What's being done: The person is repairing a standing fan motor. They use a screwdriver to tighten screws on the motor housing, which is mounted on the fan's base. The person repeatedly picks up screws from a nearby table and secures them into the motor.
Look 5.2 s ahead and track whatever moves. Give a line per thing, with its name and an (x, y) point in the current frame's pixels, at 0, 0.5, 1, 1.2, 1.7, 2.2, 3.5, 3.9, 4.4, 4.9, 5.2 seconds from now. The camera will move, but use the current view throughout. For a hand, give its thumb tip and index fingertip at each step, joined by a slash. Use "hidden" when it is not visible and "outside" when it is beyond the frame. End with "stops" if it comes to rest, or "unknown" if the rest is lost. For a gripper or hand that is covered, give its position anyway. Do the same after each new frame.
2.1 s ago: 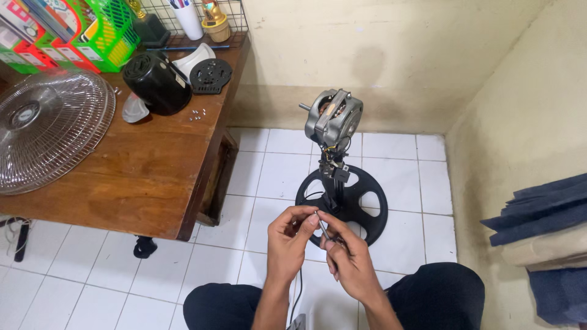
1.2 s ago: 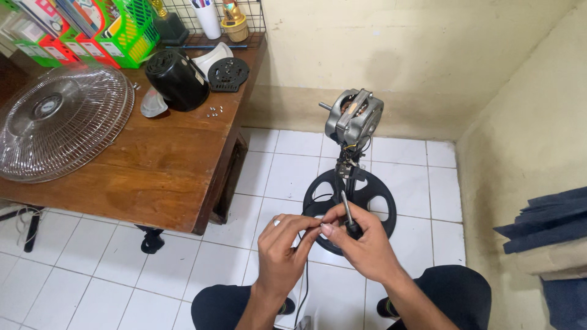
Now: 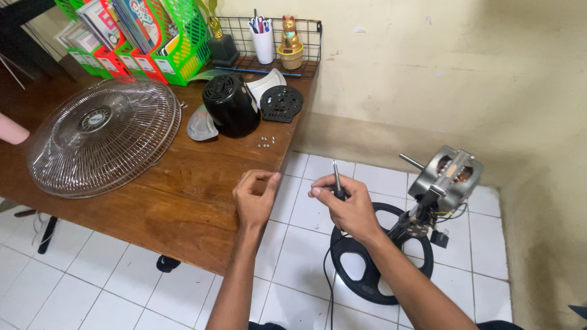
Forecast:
black-handled screwdriver: (338, 186) (292, 136) (288, 130) (289, 131) (290, 132) (291, 136) (502, 169) (477, 179) stops
silver metal fan motor: (447, 181) (447, 181) (447, 181) (447, 181) (447, 181) (447, 181) (437, 182) (430, 179) (433, 176) (437, 176) (423, 171)
small silver screw: (310, 192) (280, 140) (276, 135) (275, 135) (277, 137) (279, 134) hidden hidden hidden hidden hidden
left hand: (280, 174)/(274, 175) (284, 172)/(262, 159) (286, 171)/(263, 160) (285, 171)/(263, 161) (286, 171)/(265, 161) (285, 172)/(265, 161) (451, 217)/(419, 159) (453, 208)/(442, 156) (430, 197)/(438, 155) (421, 221)/(402, 216) (432, 219)/(411, 204)
right hand: (316, 189)/(314, 191) (281, 139)/(283, 136) (279, 135)/(280, 132) (279, 138)/(280, 133) (282, 138)/(282, 135) (282, 136)/(283, 131) (475, 176)/(474, 155) (462, 186)/(464, 167) (466, 191)/(471, 173) (468, 191)/(475, 173) (468, 194)/(475, 178)

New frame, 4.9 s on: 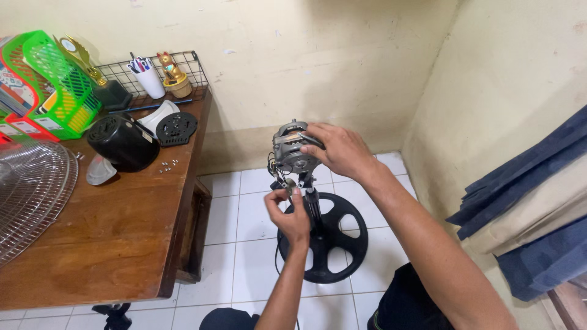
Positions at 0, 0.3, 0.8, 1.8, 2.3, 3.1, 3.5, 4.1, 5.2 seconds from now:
black-handled screwdriver: (309, 139) (308, 142) (300, 150) (308, 139) (313, 149) (310, 149) (312, 149) (312, 150) (329, 170)
left hand: (297, 187)/(284, 188) (313, 183)/(297, 178) (299, 184)/(290, 180) (288, 162)/(297, 156) (302, 161)/(303, 161) (314, 176)/(307, 163) (312, 176)/(309, 163) (300, 173)/(268, 130) (319, 161)/(286, 144)
right hand: (303, 149)/(309, 135) (301, 152)/(307, 139) (292, 154)/(292, 134) (295, 150)/(295, 134) (308, 156)/(300, 141) (301, 156)/(302, 140) (302, 155)/(300, 139) (302, 159)/(300, 142) (333, 180)/(323, 162)

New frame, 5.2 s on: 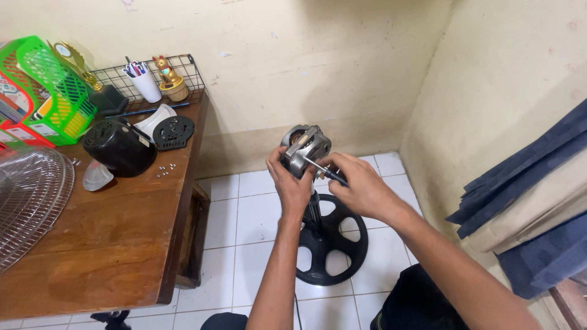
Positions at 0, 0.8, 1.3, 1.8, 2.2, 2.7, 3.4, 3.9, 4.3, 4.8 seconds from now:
black-handled screwdriver: (327, 172) (326, 173) (324, 177) (319, 173) (317, 171) (324, 174) (332, 180) (331, 180) (328, 179) (325, 184)
left hand: (317, 163)/(284, 147) (315, 166)/(285, 149) (316, 166)/(284, 151) (315, 172)/(286, 155) (314, 174)/(284, 157) (315, 174)/(281, 155) (317, 173)/(282, 156) (315, 174)/(283, 159) stops
right hand: (331, 182)/(321, 165) (322, 176)/(318, 164) (328, 169)/(317, 170) (315, 170)/(331, 189) (315, 177)/(334, 182) (318, 177)/(337, 180) (333, 176)/(338, 177) (328, 187)/(332, 176) (331, 173)/(338, 185) (319, 191)/(326, 180)

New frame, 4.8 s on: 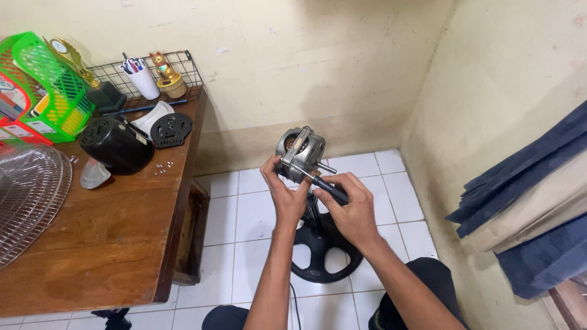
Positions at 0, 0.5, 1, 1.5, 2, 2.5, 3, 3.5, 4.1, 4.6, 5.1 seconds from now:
right hand: (316, 190)/(324, 179) (318, 187)/(323, 180) (319, 181)/(324, 185) (317, 192)/(320, 176) (320, 183)/(324, 183) (313, 184)/(322, 176) (316, 190)/(317, 175) (320, 180)/(324, 183) (319, 177)/(325, 181) (316, 193)/(320, 176) (320, 184)/(326, 186)

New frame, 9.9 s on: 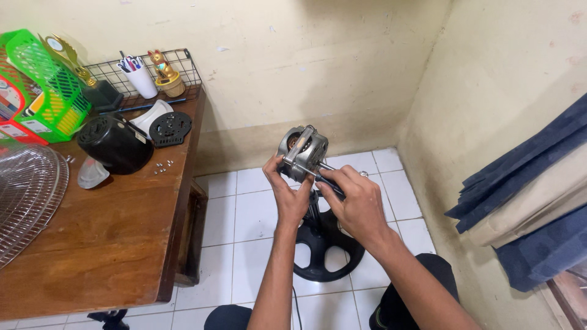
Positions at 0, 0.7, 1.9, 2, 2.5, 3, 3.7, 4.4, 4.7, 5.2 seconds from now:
black-handled screwdriver: (323, 180) (324, 179) (307, 172) (302, 175) (304, 169) (309, 179) (310, 181) (313, 185) (318, 186) (350, 206)
left hand: (312, 174)/(282, 156) (312, 175)/(281, 157) (310, 172)/(281, 156) (308, 172)/(282, 156) (313, 174)/(283, 156) (282, 165)/(286, 159) (288, 160)/(287, 159) (281, 157)/(283, 158) (277, 160)/(279, 158) (279, 193)/(281, 194)
right hand: (320, 186)/(324, 173) (323, 178)/(327, 173) (302, 178)/(304, 164) (305, 175)/(301, 160) (302, 172)/(300, 157) (301, 169)/(300, 158) (302, 168)/(303, 157) (307, 167)/(311, 162) (312, 168)/(317, 161) (340, 196)/(343, 192)

